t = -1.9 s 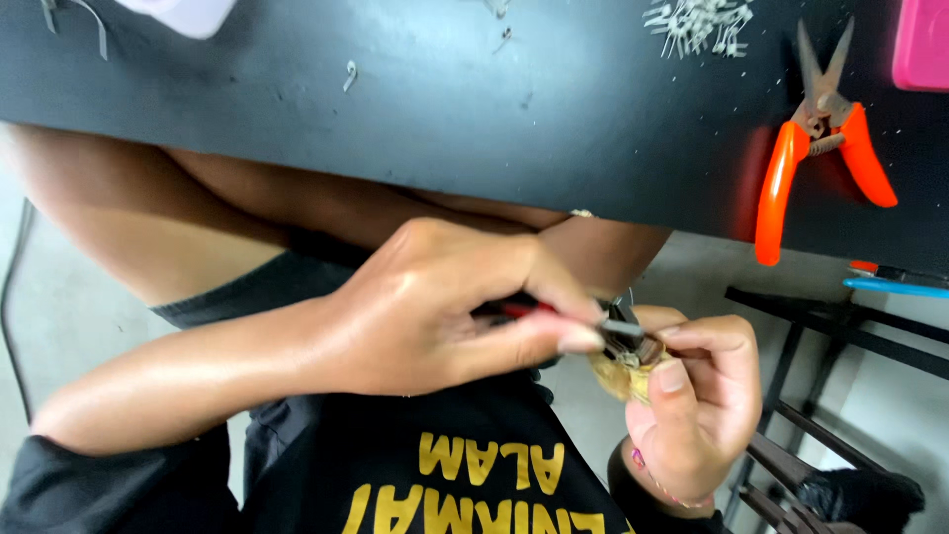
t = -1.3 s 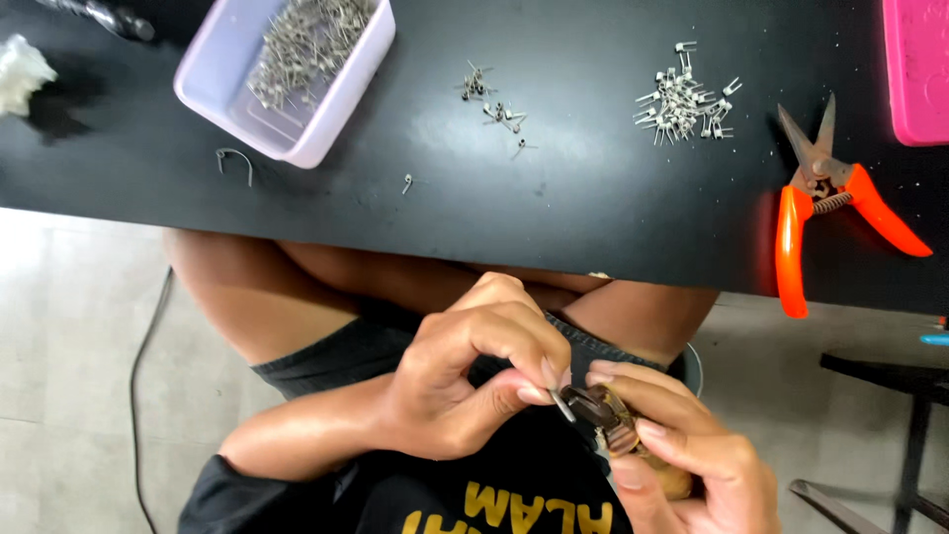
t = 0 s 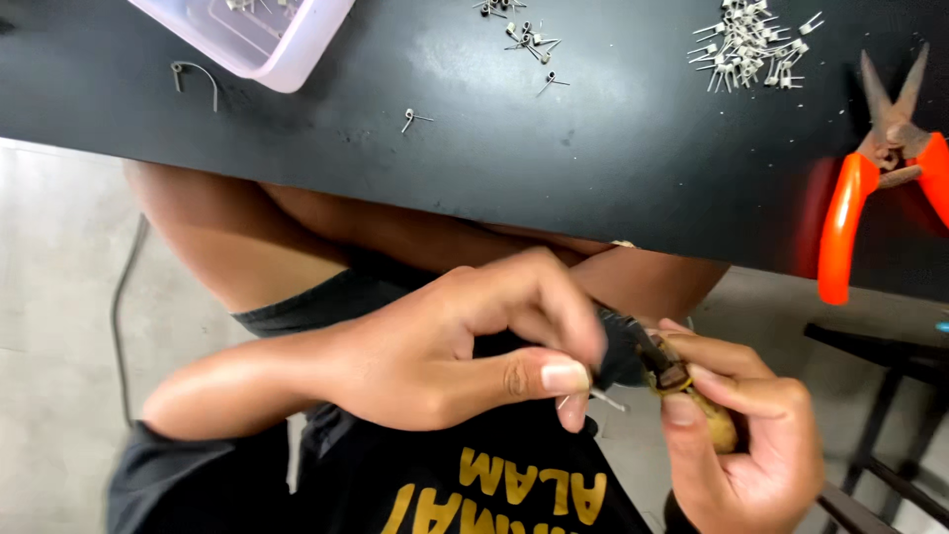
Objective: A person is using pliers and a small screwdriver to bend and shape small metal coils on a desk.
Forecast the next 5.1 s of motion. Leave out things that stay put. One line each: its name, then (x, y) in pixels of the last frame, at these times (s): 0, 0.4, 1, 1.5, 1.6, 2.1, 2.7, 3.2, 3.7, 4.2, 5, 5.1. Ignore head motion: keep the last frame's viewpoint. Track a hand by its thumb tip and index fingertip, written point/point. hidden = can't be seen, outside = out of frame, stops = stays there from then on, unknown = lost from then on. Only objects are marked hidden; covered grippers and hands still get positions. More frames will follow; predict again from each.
pliers with yellowish wrapped handles: (672, 377) (642, 410) (624, 390) (617, 389) (612, 387) (629, 383) (629, 396) (641, 458) outside outside (660, 463) (664, 457)
small red and black screwdriver: (575, 386) (526, 339) (534, 304) (543, 301) (546, 303) (547, 307) (545, 320) (504, 352) (530, 368) (535, 357) (544, 349) (544, 344)
small metal coil spring: (592, 392) (596, 387) (612, 358) (627, 330) (629, 331) hidden hidden hidden hidden hidden (597, 412) (593, 413)
left hand: (568, 370)/(582, 361) (599, 372)/(583, 384) (604, 319)/(588, 331) (609, 300)/(588, 313) (617, 306)/(597, 320) (622, 305)/(604, 318) (618, 320)/(596, 340) (541, 431)/(580, 394) (566, 455)/(549, 411) (580, 430)/(594, 416) (574, 419)/(617, 414) (572, 414)/(621, 405)
right hand: (677, 400)/(701, 389) (667, 434)/(686, 417) (657, 422)/(697, 407) (648, 421)/(694, 408) (641, 421)/(686, 408) (660, 428)/(704, 416) (687, 421)/(702, 397) (692, 530)/(695, 379) (596, 477)/outside (618, 457)/(702, 513) (620, 441)/(679, 421) (619, 431)/(677, 412)

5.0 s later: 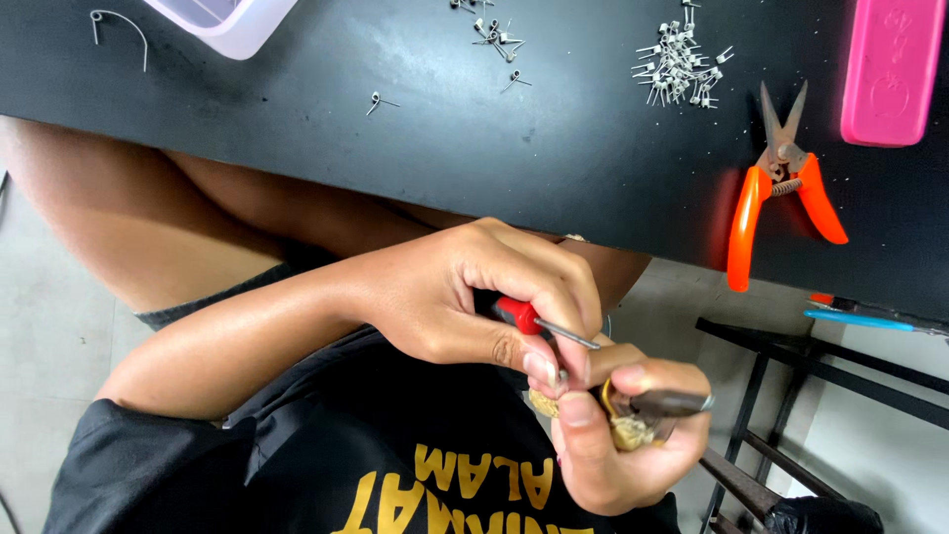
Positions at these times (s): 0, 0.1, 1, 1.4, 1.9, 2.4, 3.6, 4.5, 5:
pliers with yellowish wrapped handles: (623, 412) (624, 408) (608, 414) (585, 313) (570, 318) stops
small red and black screwdriver: (519, 314) (519, 310) (504, 337) (485, 334) (514, 300) (563, 199) (582, 179) (555, 198) (560, 177)
orange-handled snips: (781, 168) (781, 168) (781, 168) (781, 168) (783, 160) (731, 241) (656, 257) (605, 272) (629, 259)
small metal coil spring: (562, 375) (566, 371) (565, 390) (557, 381) (596, 316) (652, 206) (673, 178) (642, 187) (652, 174)
left hand: (551, 376)/(585, 371) (550, 371)/(589, 363) (561, 378)/(571, 380) (547, 374)/(550, 365) (587, 329)/(590, 319) (639, 195)/(645, 195) (656, 171)/(662, 172) (614, 179)/(626, 183) (632, 161)/(641, 155)
right hand: (578, 404)/(628, 382) (576, 396)/(626, 374) (525, 393)/(607, 393) (556, 310)/(569, 291) (793, 228)/(810, 217) (769, 315)/(805, 224) (677, 312)/(709, 230) (622, 324)/(647, 247) (649, 306)/(671, 222)

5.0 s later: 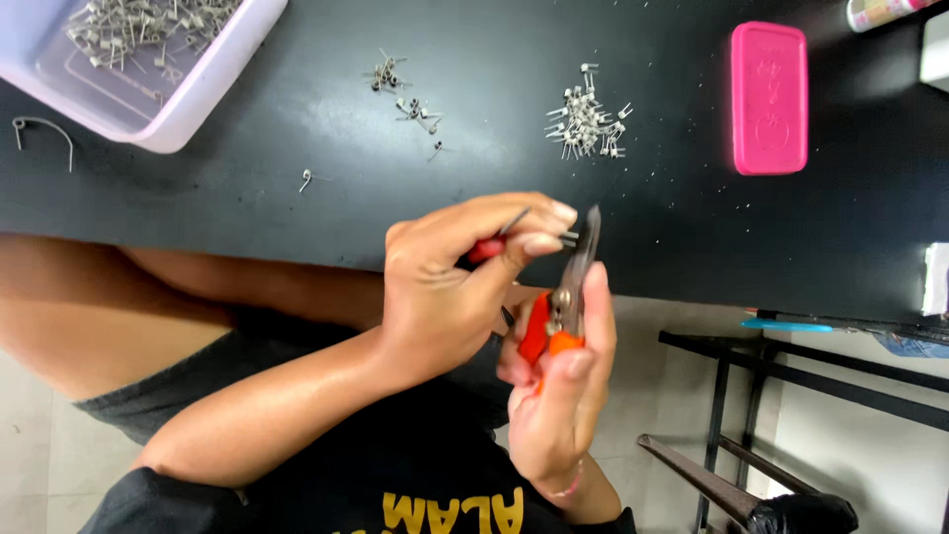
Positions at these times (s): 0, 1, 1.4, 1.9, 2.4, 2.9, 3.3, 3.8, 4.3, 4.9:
small red and black screwdriver: (486, 248) (384, 347) (416, 363) (424, 352) (424, 351) (427, 352) (425, 350) (422, 350) (421, 354) (411, 353)
orange-handled snips: (564, 309) (706, 205) stops
small metal coil spring: (566, 239) (452, 233) (452, 233) (452, 233) (452, 233) (510, 258) (533, 292) (581, 128) outside outside
left hand: (547, 229)/(553, 225) (429, 336)/(458, 317) (431, 376)/(438, 375) (437, 362)/(438, 358) (436, 360)/(434, 353) (435, 362)/(437, 354) (436, 363)/(433, 359) (433, 364)/(431, 358) (434, 359)/(424, 357) (423, 364)/(421, 355)
right hand: (581, 355)/(595, 273) (517, 281)/(496, 260) (476, 279)/(459, 260) (478, 266)/(454, 253) (477, 242)/(460, 223) (522, 261)/(522, 247) (547, 306)/(548, 295) (615, 179)/(598, 210) (469, 141)/(444, 126) (450, 145)/(424, 91)

